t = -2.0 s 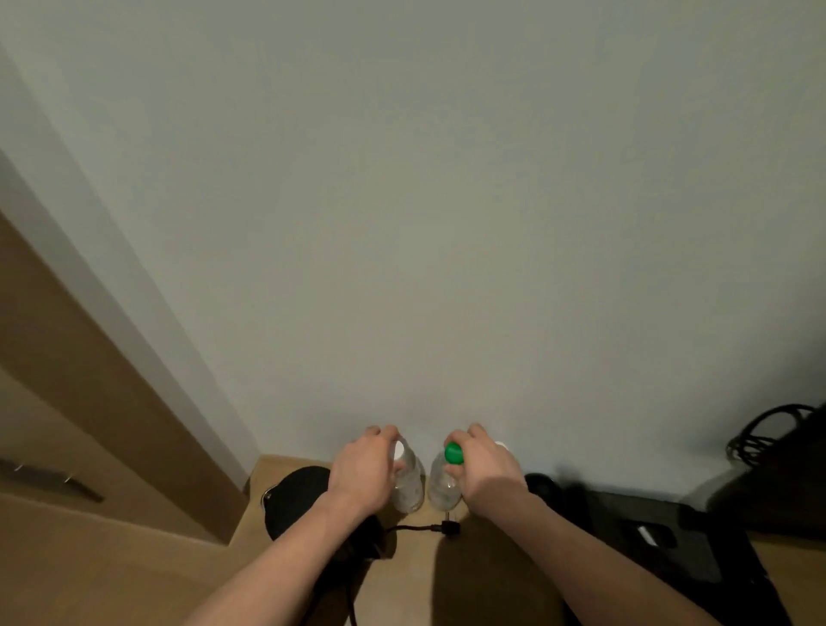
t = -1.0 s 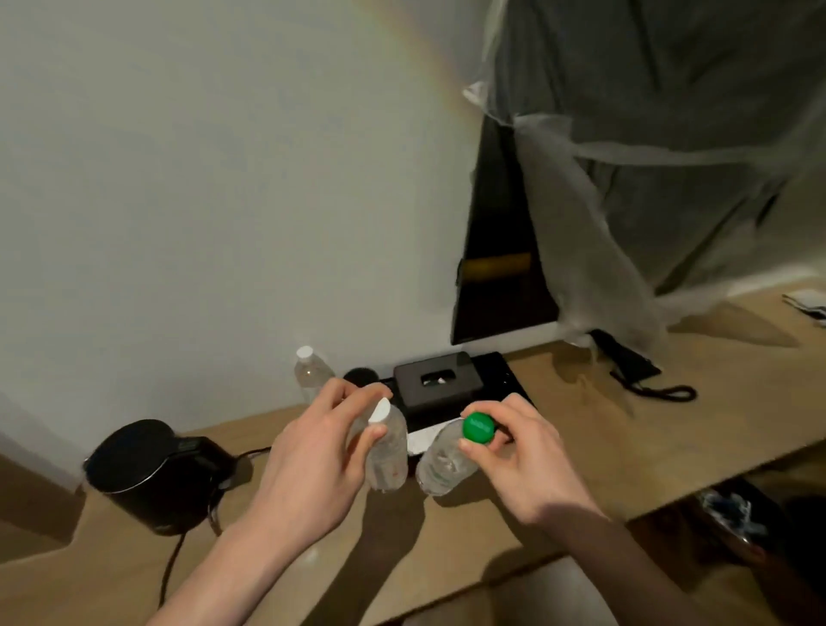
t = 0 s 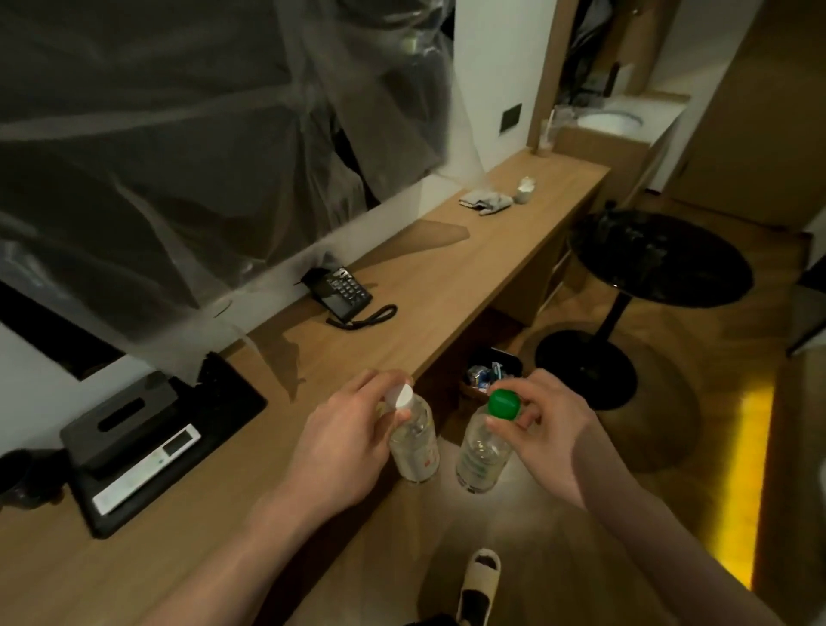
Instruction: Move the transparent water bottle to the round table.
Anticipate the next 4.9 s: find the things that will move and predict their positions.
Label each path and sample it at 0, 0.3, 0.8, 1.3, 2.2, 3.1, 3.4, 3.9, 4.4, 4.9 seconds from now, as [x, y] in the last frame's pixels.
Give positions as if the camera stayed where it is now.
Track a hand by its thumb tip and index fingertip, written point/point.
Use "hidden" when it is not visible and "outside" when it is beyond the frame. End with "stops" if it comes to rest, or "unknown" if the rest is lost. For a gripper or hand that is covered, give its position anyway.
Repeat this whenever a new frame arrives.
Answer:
clear water bottle with white cap: [413, 439] [492, 374] [592, 305] [700, 273] [699, 248] [691, 254] [688, 256] [685, 259] [683, 259] [693, 251]
clear water bottle with green cap: [485, 447] [547, 383] [641, 327] [733, 283] [734, 235] [671, 218] [645, 206] [614, 215] [605, 219] [633, 201]
left hand: [407, 405]/[413, 369] [498, 335]/[505, 313] [612, 262]/[617, 245] [730, 235]/[727, 220] [727, 220]/[724, 208] [716, 225]/[701, 220] [709, 225]/[694, 223] [705, 229]/[688, 227] [702, 228]/[686, 227] [719, 221]/[696, 219]
right hand: [481, 419]/[486, 394] [563, 345]/[562, 324] [675, 274]/[675, 255] [780, 232]/[772, 216] [765, 192]/[758, 182] [707, 178]/[697, 172] [681, 168]/[673, 162] [647, 180]/[636, 174] [639, 180]/[626, 176] [678, 169]/[658, 157]

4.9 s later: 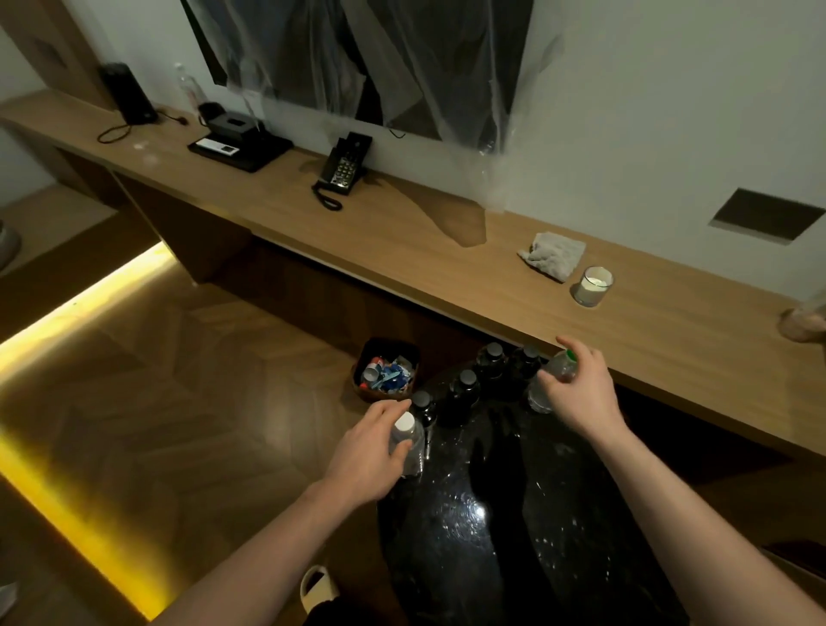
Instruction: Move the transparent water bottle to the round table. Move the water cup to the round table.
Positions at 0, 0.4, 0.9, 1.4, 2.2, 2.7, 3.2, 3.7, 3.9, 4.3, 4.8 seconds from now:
clear water bottle with green cap: [549, 382] [564, 374] stops
clear water bottle with white cap and red label: [190, 88] [190, 88] [190, 88] [190, 88] [190, 88] [190, 88] [190, 88] [190, 88] [190, 88] [189, 88] [195, 105]
left hand: [411, 436]/[407, 394] [328, 411]/[332, 363] [136, 340]/[135, 291] [101, 259]/[97, 219] [44, 147]/[34, 125] outside [25, 87]/[24, 75] [66, 76]/[67, 66] [98, 68]/[104, 59] [154, 69]/[164, 51] [170, 75]/[176, 71]
right hand: [539, 370]/[558, 332] [408, 394]/[417, 340] [234, 322]/[255, 280] [192, 253]/[209, 224] [115, 139]/[124, 124] [66, 113]/[80, 100] [92, 96]/[104, 88] [124, 82]/[139, 77] [143, 87]/[161, 85] [177, 109]/[200, 119] [200, 118]/[198, 122]

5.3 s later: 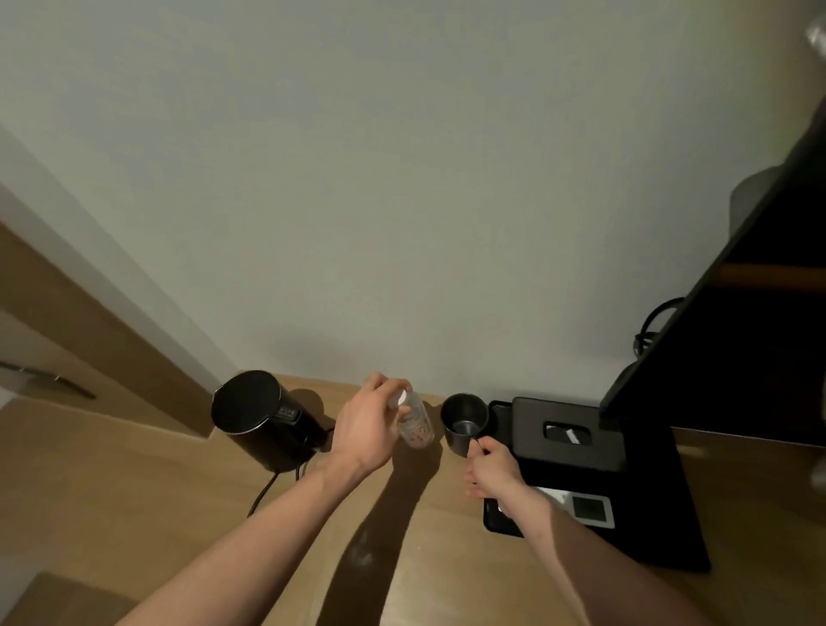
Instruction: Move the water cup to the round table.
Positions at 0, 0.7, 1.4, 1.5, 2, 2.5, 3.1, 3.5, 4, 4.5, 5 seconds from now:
clear water bottle with white cap and red label: [413, 419] [403, 574] outside outside outside hidden hidden hidden hidden hidden hidden
black metal mug: [465, 422] [540, 530] outside outside hidden hidden hidden hidden hidden hidden hidden
left hand: [407, 406]/[408, 386] outside/[410, 582] outside outside unknown
right hand: [472, 442]/[468, 447] [584, 581]/[573, 595] outside outside unknown

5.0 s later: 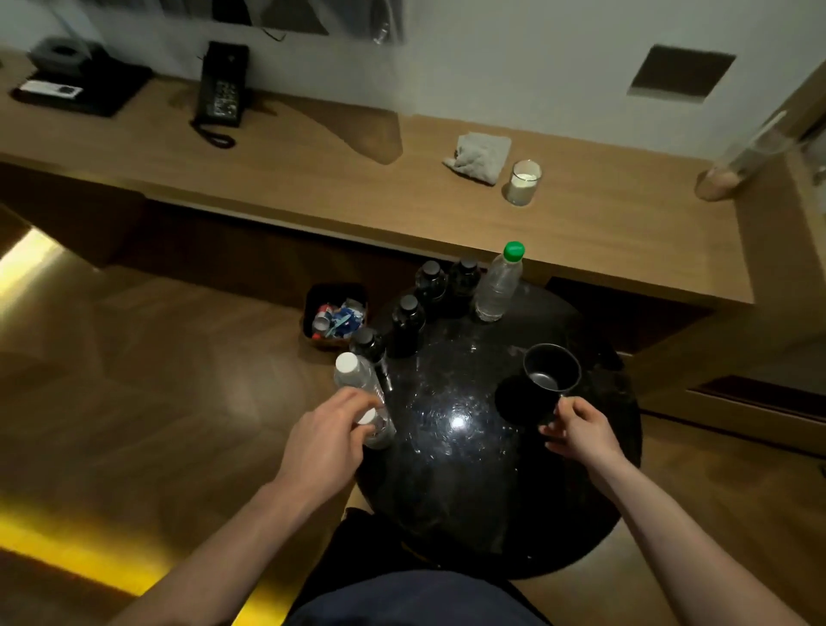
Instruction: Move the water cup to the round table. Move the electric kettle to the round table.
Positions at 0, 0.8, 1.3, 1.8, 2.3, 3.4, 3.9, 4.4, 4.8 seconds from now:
black metal mug: [550, 374] [540, 322] [538, 323] [527, 325] [527, 325] hidden hidden hidden hidden
left hand: [374, 425]/[384, 403] [390, 451]/[380, 399] [386, 446]/[386, 396] [112, 428]/[103, 363] outside outside outside outside outside
right hand: [562, 399]/[552, 417] [550, 340]/[542, 352] [542, 365]/[561, 341] [278, 354]/[277, 303] [43, 367]/[56, 306] outside outside outside outside

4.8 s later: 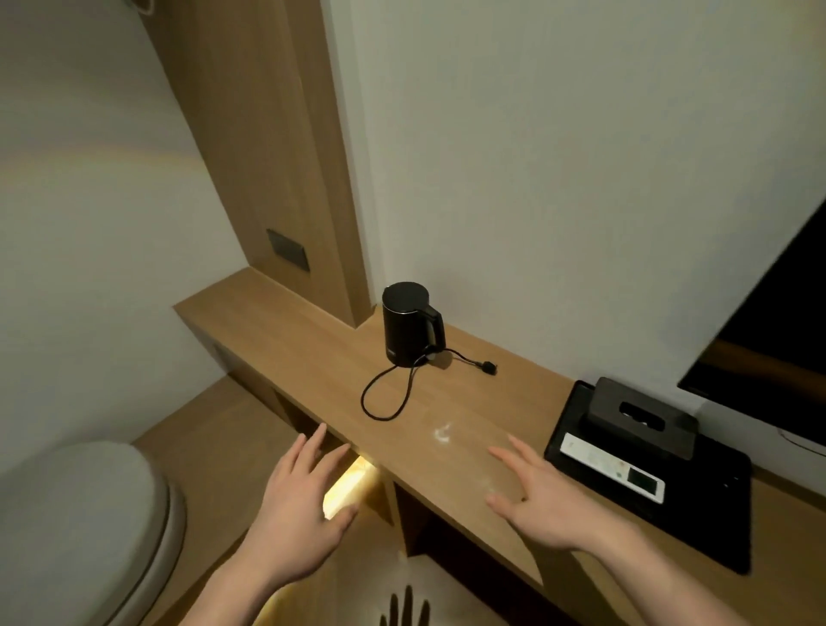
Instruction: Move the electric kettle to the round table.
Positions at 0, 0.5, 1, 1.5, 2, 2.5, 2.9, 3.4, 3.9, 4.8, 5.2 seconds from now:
black electric kettle: [410, 323] [410, 323] [410, 323] [409, 324] [412, 329] [445, 319] [462, 330] [486, 333] [500, 326] [445, 249] [376, 389]
round black kettle base with cord: [410, 361] [410, 361] [410, 361] [410, 361] [397, 363] [412, 358] [415, 365] [417, 360] [397, 274] [314, 115] [272, 290]
left hand: [363, 495]/[348, 433] [333, 366]/[339, 326] [371, 327]/[374, 299] [375, 321]/[382, 302] [372, 318]/[382, 299] [379, 337]/[380, 326] [404, 342]/[381, 329] [402, 328]/[390, 326] [375, 239]/[373, 243] [255, 80]/[260, 84] [173, 259]/[192, 255]
right hand: [483, 494]/[486, 441] [411, 381]/[432, 349] [439, 332]/[459, 313] [416, 314]/[434, 304] [408, 319]/[411, 323] [425, 311]/[426, 313] [436, 320]/[435, 320] [460, 326]/[458, 328] [484, 322]/[484, 323] [420, 254]/[425, 256] [312, 428]/[322, 420]

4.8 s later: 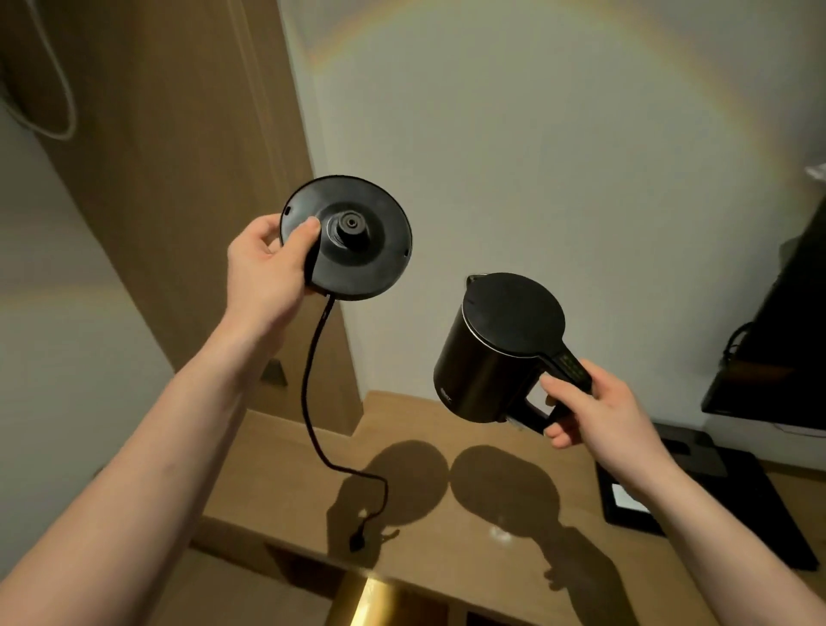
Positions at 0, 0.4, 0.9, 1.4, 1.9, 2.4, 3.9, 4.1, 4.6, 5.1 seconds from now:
black electric kettle: [501, 348] outside hidden hidden hidden hidden hidden hidden hidden hidden
round black kettle base with cord: [346, 238] [320, 471] outside outside hidden hidden hidden hidden hidden hidden
left hand: [313, 216]/[312, 219] [260, 477]/[270, 457] outside unknown
right hand: [543, 374]/[542, 373] outside unknown

